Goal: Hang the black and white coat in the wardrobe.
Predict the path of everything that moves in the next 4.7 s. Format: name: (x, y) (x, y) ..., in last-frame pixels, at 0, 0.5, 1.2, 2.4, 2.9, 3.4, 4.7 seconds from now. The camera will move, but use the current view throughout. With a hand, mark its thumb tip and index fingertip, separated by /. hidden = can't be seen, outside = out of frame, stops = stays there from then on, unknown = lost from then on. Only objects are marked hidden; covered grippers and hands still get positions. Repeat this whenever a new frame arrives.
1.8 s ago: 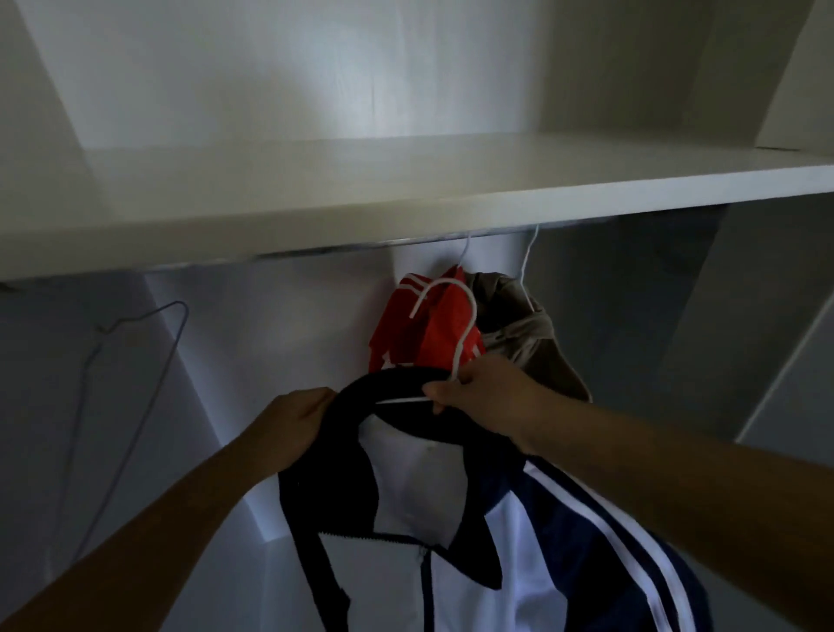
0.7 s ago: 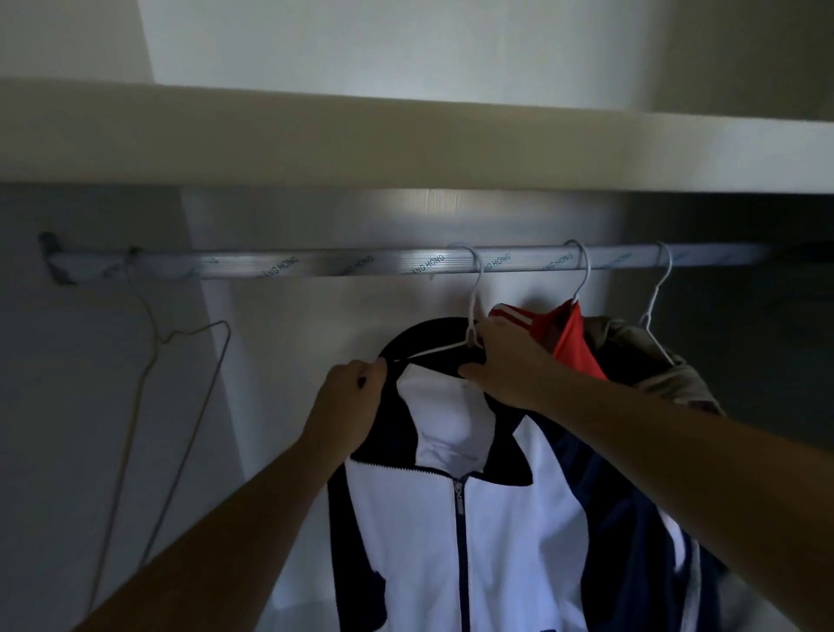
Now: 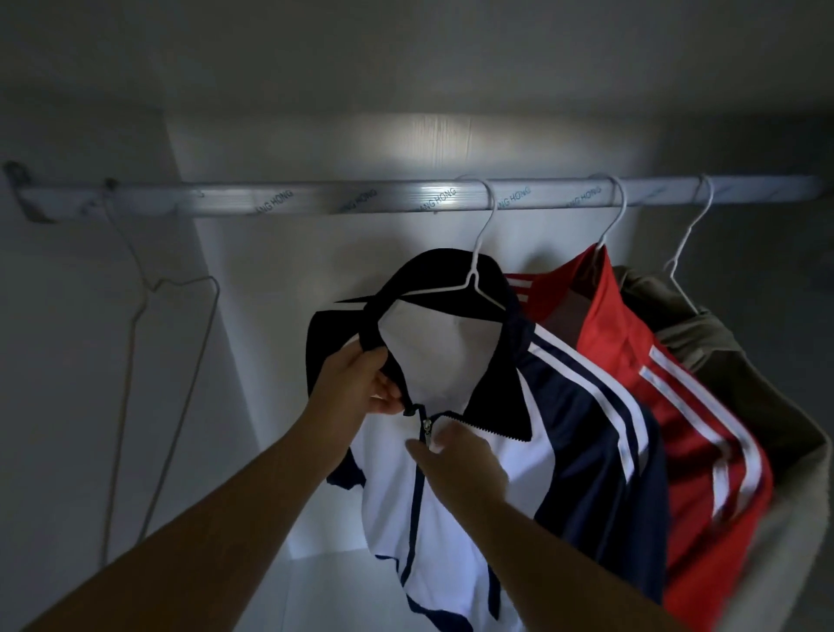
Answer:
black and white coat on a hanger: (482, 463) (462, 475) (492, 474) (499, 452) (536, 464) (510, 467) (522, 460)
left hand: (387, 352)/(398, 361) (375, 344)/(392, 352) (405, 495)/(396, 484) (536, 331)/(502, 321) (560, 369)/(545, 383) (421, 272)/(423, 289) (403, 324)/(407, 348)
right hand: (413, 436)/(429, 445) (428, 442)/(437, 453) (451, 452)/(452, 466) (598, 400)/(575, 380) (567, 438)/(570, 466) (608, 420)/(594, 422) (649, 407)/(634, 404)

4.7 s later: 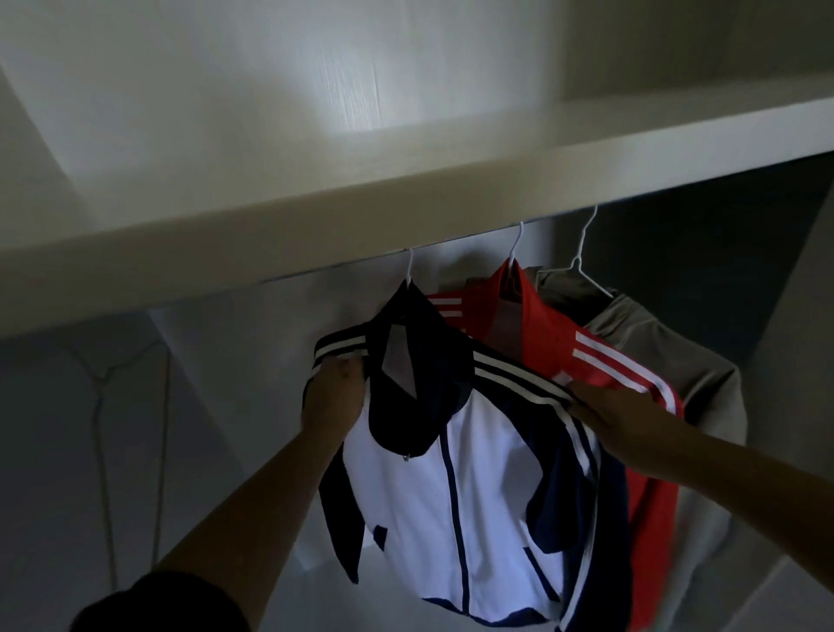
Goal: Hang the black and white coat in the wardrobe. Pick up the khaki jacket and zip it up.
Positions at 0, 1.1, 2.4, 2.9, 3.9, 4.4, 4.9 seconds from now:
black and white coat on a hanger: (463, 469) (435, 517) hidden hidden hidden hidden hidden
left hand: (352, 358)/(359, 380) (518, 612)/(503, 547) unknown
right hand: (563, 398)/(555, 394) outside unknown

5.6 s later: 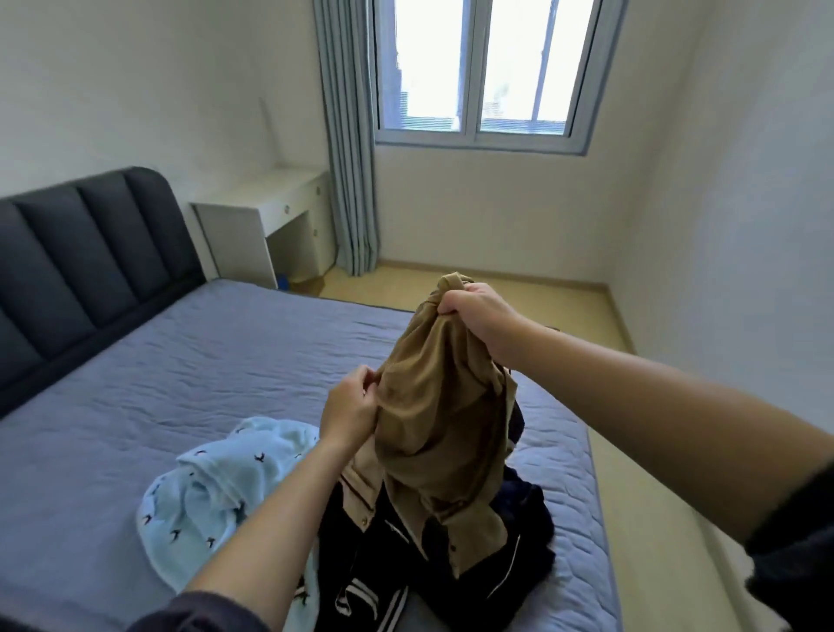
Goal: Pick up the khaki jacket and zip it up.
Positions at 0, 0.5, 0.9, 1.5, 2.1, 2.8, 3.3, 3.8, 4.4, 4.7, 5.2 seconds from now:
khaki jacket with black sleeves: (440, 430) (460, 453) (446, 399) (510, 396) (395, 404) (414, 346) (408, 397) (380, 415) (441, 344) (430, 446) (430, 446)
left hand: (376, 382)/(379, 389) (440, 253)/(447, 265) (439, 245)/(430, 182) (461, 232)/(484, 223) (451, 78)/(460, 91) outside (319, 167)/(314, 186) (296, 124)/(315, 108) (393, 202)/(401, 190) (405, 329)/(388, 316) (387, 587)/(395, 585)
right hand: (439, 310)/(437, 314) (498, 244)/(493, 237) (484, 150)/(440, 154) (632, 172)/(615, 155) (531, 297)/(529, 306) (667, 26)/(690, 58) (697, 220)/(684, 231) (691, 181)/(665, 164) (543, 217)/(536, 216) (488, 341)/(502, 322) (466, 594)/(464, 578)

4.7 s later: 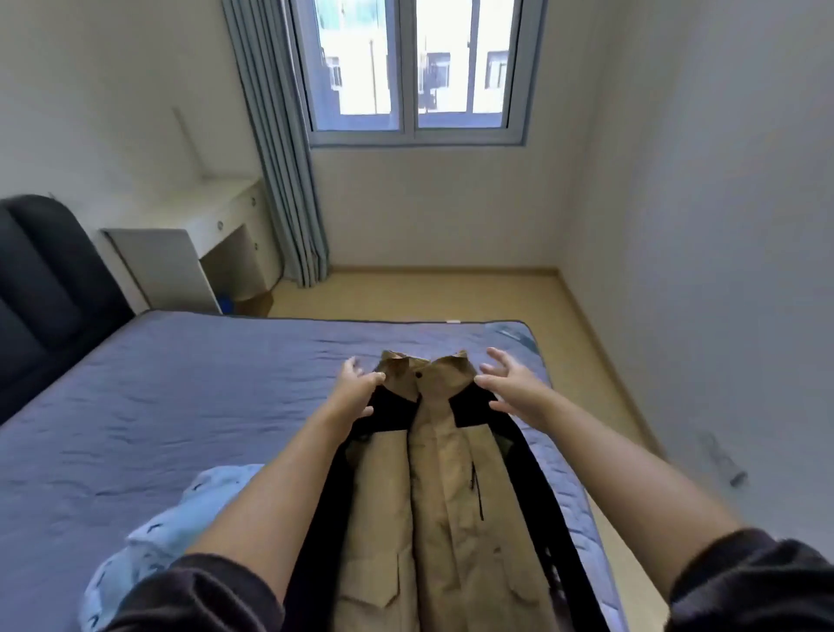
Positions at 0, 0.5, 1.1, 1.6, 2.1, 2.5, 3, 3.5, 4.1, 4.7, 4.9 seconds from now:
khaki jacket with black sleeves: (437, 515) (437, 515) (437, 515) (448, 588) stops
left hand: (379, 374)/(357, 357) outside outside outside outside outside outside outside outside outside outside
right hand: (475, 376)/(486, 348) outside/(476, 629) outside outside outside outside outside outside outside outside outside

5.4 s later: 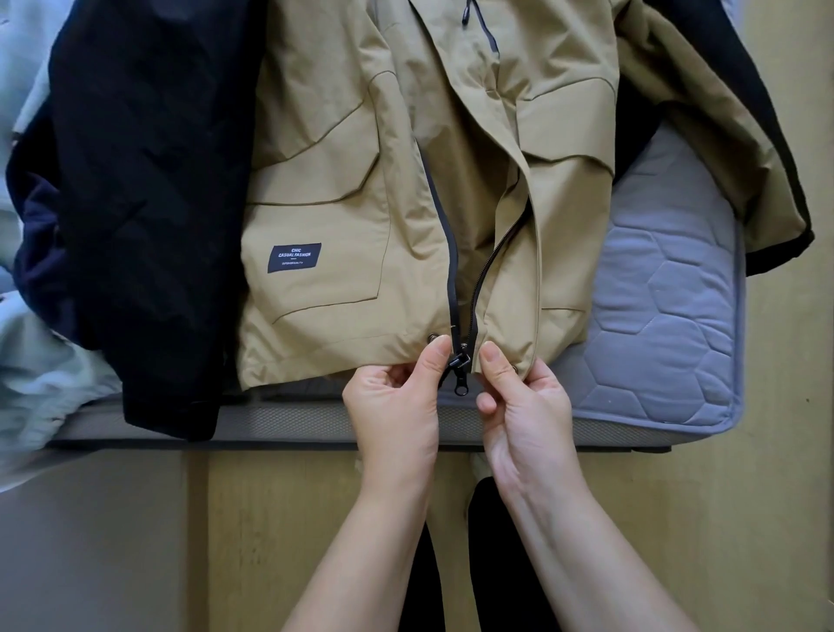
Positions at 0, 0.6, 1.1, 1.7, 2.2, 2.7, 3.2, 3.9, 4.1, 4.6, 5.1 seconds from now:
khaki jacket with black sleeves: (430, 163) (431, 172) (421, 167) (426, 158) (406, 150) (412, 130) (413, 132) (412, 139) (412, 143) (399, 142) (397, 147)
left hand: (444, 337)/(447, 362) (445, 359)/(448, 370) (442, 361)/(422, 408) (441, 370)/(408, 408) (406, 378)/(415, 411) (442, 312)/(424, 323) (436, 313)/(417, 324) (441, 329)/(411, 343) (440, 328)/(409, 341) (438, 345)/(409, 360) (429, 349)/(408, 360)
right hand: (477, 348)/(486, 335) (471, 340)/(484, 337) (443, 388)/(429, 410) (464, 337)/(468, 339) (452, 262)/(439, 272) (476, 258)/(475, 290) (458, 169)/(473, 168) (466, 110)/(461, 120) (481, 129)/(472, 145) (443, 329)/(448, 343) (434, 203)/(428, 210)

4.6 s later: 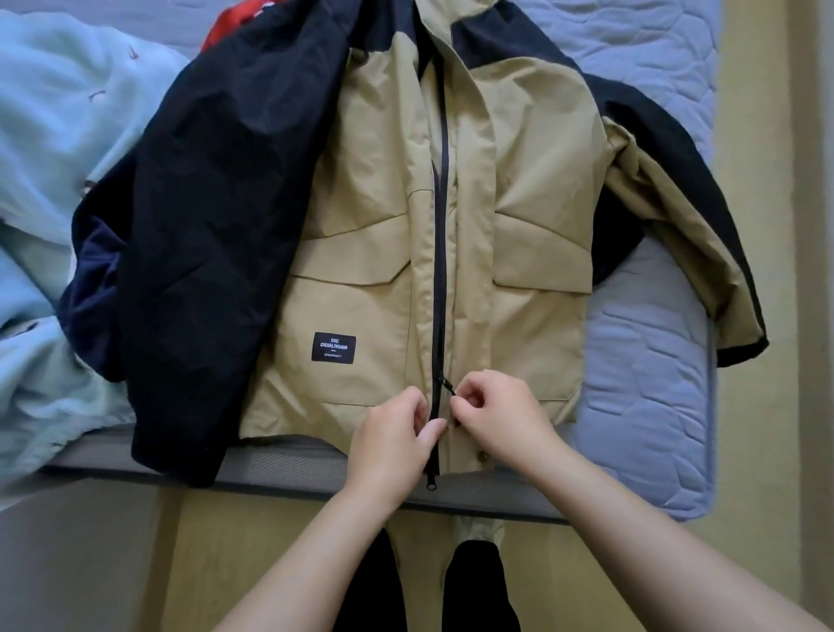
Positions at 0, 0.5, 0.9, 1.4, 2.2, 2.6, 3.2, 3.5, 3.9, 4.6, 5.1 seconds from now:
khaki jacket with black sleeves: (430, 235) (429, 240) (428, 238) (429, 244) (422, 275) (430, 264) (420, 261) (429, 267) (431, 270) (500, 272) (490, 290)
left hand: (445, 413)/(419, 425) (435, 414)/(415, 423) (443, 353)/(431, 361) (453, 309)/(438, 317) (397, 393)/(393, 402) (452, 296)/(432, 304) (453, 276)/(438, 290) (462, 302)/(445, 315) (458, 312)/(448, 320) (480, 149)/(490, 111) (309, 62)/(287, 70)
right hand: (451, 398)/(456, 413) (457, 290)/(452, 298) (462, 303)/(455, 311) (466, 261)/(462, 266) (485, 147)/(480, 147) (489, 132)/(486, 134) (493, 153)/(488, 155) (509, 134)/(504, 163) (498, 139)/(506, 143) (562, 219)/(574, 201) (584, 280)/(603, 263)

